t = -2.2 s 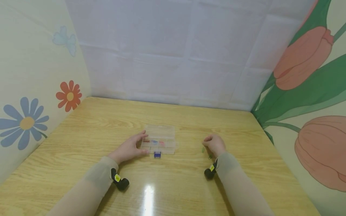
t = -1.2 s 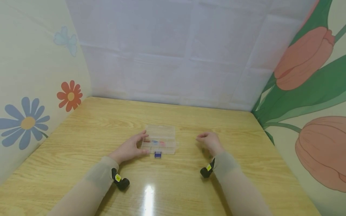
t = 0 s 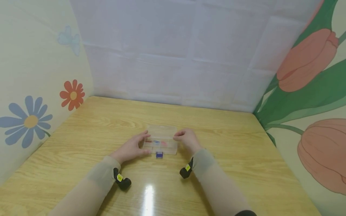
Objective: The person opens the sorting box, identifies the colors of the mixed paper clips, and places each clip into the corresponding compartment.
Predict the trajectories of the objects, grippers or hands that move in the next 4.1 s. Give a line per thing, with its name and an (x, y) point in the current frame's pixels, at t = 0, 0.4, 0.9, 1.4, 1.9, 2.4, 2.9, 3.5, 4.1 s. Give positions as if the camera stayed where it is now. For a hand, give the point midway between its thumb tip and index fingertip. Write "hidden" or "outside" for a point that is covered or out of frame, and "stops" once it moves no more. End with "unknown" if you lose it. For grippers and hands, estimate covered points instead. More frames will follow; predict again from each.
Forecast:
right hand: (168, 137) (166, 140) (166, 140) (166, 140) (167, 139) (176, 135) (185, 135) (190, 137) (190, 140)

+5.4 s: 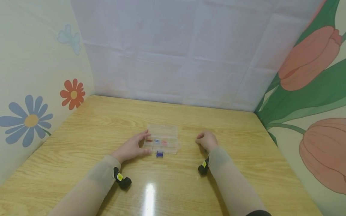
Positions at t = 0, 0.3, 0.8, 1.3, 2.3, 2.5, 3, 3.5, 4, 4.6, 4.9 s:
yellow paper clip: (196, 142) (194, 141) (184, 138) (175, 140) (173, 142) (172, 144) hidden hidden hidden hidden hidden
right hand: (191, 140) (188, 139) (179, 137) (170, 138) (168, 140) (169, 140) (175, 139) (184, 140) (196, 143) (206, 151) (207, 155)

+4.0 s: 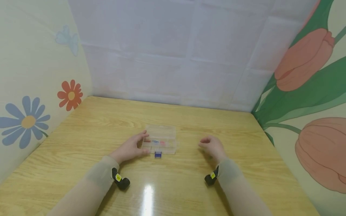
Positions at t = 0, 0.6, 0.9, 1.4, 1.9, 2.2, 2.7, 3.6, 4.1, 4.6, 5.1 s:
green paper clip: (211, 157) (211, 157) (211, 157) (210, 158) (209, 158) (210, 157) (210, 157) (188, 143) (171, 143) (161, 146) (161, 147)
right hand: (194, 143) (204, 151) (205, 155) (205, 158) (206, 158) (205, 157) (204, 156) (183, 141) (165, 142) (157, 146) (156, 146)

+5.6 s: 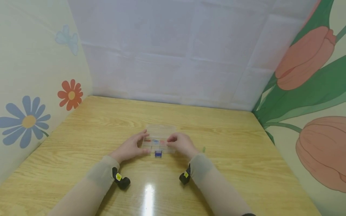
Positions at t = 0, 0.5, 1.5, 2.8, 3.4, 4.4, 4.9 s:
green paper clip: (204, 149) (204, 149) (204, 149) (204, 151) (203, 149) (205, 148) (192, 143)
right hand: (161, 143) (169, 141) (196, 145) (199, 152) (199, 151) (199, 148) (186, 142)

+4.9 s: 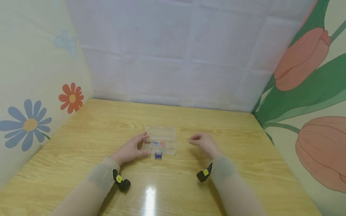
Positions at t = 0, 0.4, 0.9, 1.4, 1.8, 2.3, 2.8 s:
green paper clip: (189, 142) (176, 131) (163, 136) (162, 140) (163, 143) stops
right hand: (183, 140) (171, 131) (159, 137) (157, 140) (157, 139) (159, 139) unknown

